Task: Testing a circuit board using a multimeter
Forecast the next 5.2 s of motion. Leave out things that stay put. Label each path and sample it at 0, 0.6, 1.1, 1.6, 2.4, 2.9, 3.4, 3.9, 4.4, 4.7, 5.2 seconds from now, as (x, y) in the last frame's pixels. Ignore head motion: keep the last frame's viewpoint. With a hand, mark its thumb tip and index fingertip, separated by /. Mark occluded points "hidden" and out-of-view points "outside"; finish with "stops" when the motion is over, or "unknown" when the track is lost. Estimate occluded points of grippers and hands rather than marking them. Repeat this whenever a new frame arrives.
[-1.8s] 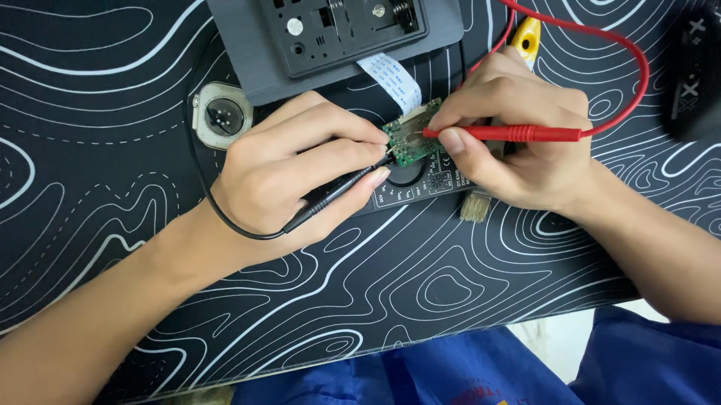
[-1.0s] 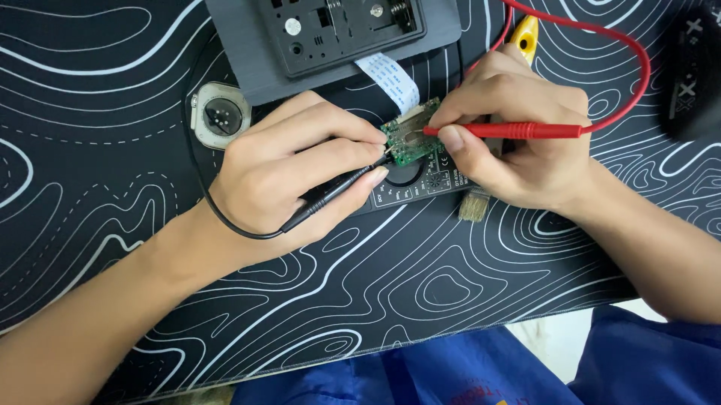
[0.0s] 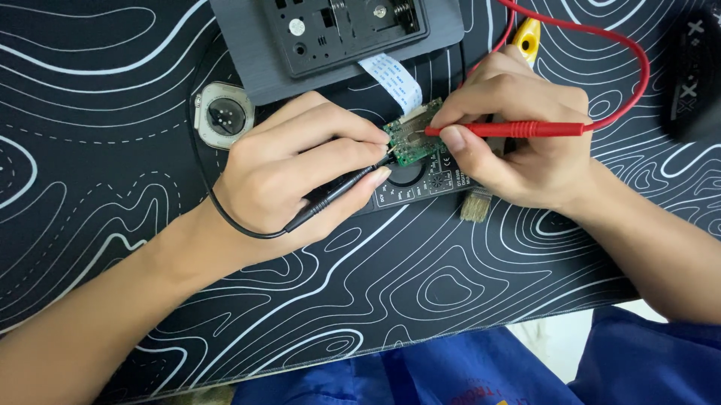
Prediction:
red multimeter probe: (502, 129) (505, 130) (501, 134) (504, 132) (509, 125) (499, 121) (494, 118) (493, 120) (498, 154) (507, 142) (511, 138)
right hand: (446, 129)/(441, 120) (449, 127)/(441, 119) (444, 132)/(437, 121) (447, 130)/(441, 122) (449, 150)/(449, 106) (428, 153)/(441, 98) (426, 166)/(435, 103) (427, 167)/(430, 109) (450, 159)/(447, 133) (454, 141)/(458, 127) (459, 131)/(465, 121)

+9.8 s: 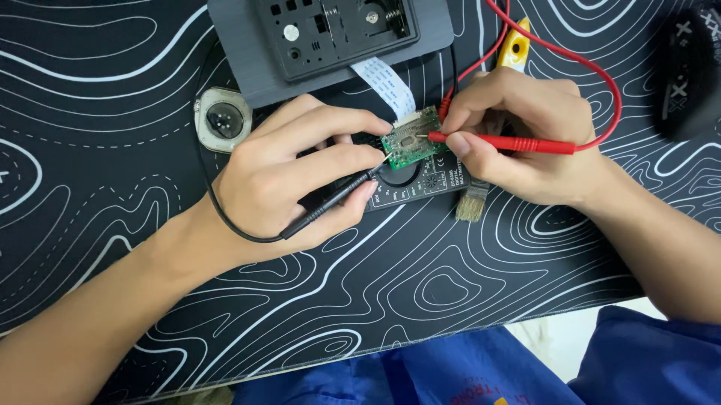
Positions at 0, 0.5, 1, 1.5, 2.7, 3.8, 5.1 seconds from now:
red multimeter probe: (499, 143) (500, 143) (500, 141) (500, 142) (463, 146) (692, 98) outside
black multimeter probe: (331, 199) (339, 197) (337, 198) (341, 197) (336, 192) (346, 191) (349, 183)
small green circuit board: (413, 138) (413, 138) (412, 137) (413, 138) (396, 151) (405, 144) (413, 130)
black patterned computer mouse: (692, 74) (692, 74) (692, 74) (692, 74) (692, 74) (678, 77) outside
left hand: (375, 178)/(378, 161) (383, 176)/(389, 163) (383, 175)/(387, 162) (385, 174)/(392, 160) (373, 183)/(382, 167) (379, 182)/(388, 162) (388, 168)/(391, 148)
right hand: (451, 132)/(452, 128) (451, 131)/(452, 128) (451, 130)/(456, 128) (451, 131)/(452, 128) (422, 146)/(423, 143) (624, 103)/(663, 48) (651, 84)/(718, 12)

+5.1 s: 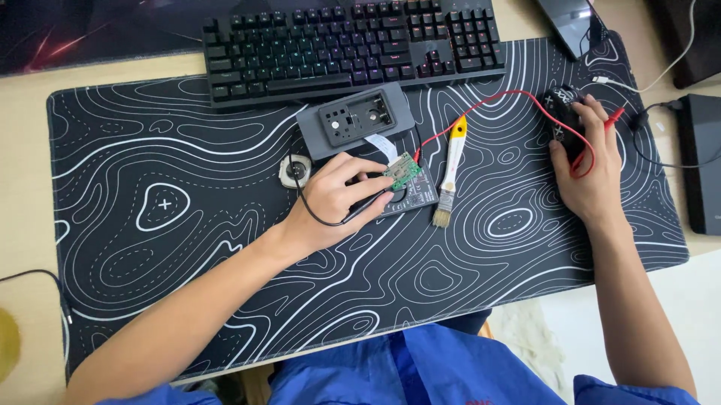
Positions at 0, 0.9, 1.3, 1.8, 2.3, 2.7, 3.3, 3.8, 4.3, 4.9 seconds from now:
red multimeter probe: (597, 136) (601, 141) (601, 141) (604, 136) (608, 125) (608, 125) (606, 125) (606, 126) (616, 111) (612, 122)
black patterned computer mouse: (567, 123) (564, 126) (564, 126) (565, 121) (568, 114) (569, 112) (566, 116) (564, 117) (577, 103) (579, 105)
left hand: (390, 194)/(391, 182) (390, 188)/(390, 177) (391, 188)/(390, 175) (391, 187)/(391, 173) (390, 187)/(389, 174) (391, 187)/(391, 173) (392, 188)/(390, 175) (392, 188)/(392, 175) stops
right hand: (555, 145)/(574, 104) (553, 154)/(574, 114) (555, 154)/(576, 115) (554, 148)/(579, 109) (556, 139)/(581, 99) (562, 138)/(584, 97) (556, 139)/(582, 100) (555, 141)/(580, 101) (569, 130)/(592, 84) (566, 137)/(590, 92)

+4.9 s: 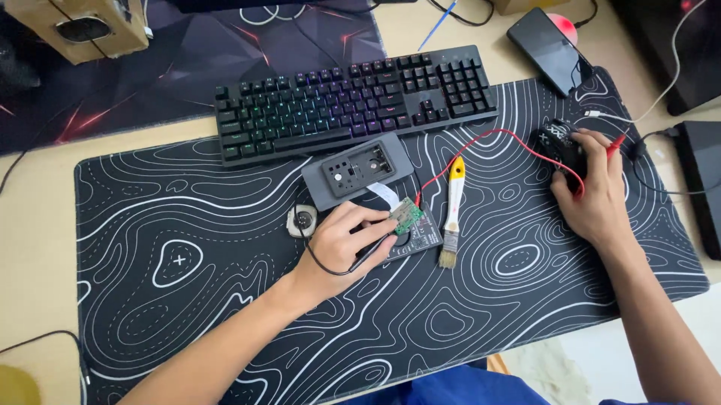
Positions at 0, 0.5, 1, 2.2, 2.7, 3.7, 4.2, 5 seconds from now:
red multimeter probe: (602, 162) (602, 161) (604, 164) (455, 174) (449, 197) (441, 204) (486, 193) (555, 139)
black multimeter probe: (371, 250) (371, 250) (374, 248) (378, 224) (366, 248) stops
small green circuit board: (406, 216) (406, 214) (406, 215) (410, 187) (404, 207) stops
black patterned computer mouse: (563, 152) (563, 152) (564, 155) (541, 136) (541, 136) (541, 136) (541, 136) (550, 149)
left hand: (392, 237)/(395, 225) (392, 237)/(393, 225) (393, 236)/(395, 224) (405, 211)/(403, 196) (391, 231)/(393, 215) (392, 232)/(395, 221) stops
right hand: (559, 177)/(574, 136) (561, 177)/(574, 137) (562, 181)/(576, 141) (428, 184)/(423, 178) (420, 210)/(414, 200) (419, 213)/(412, 205) (460, 200)/(455, 195) (528, 152)/(555, 153)

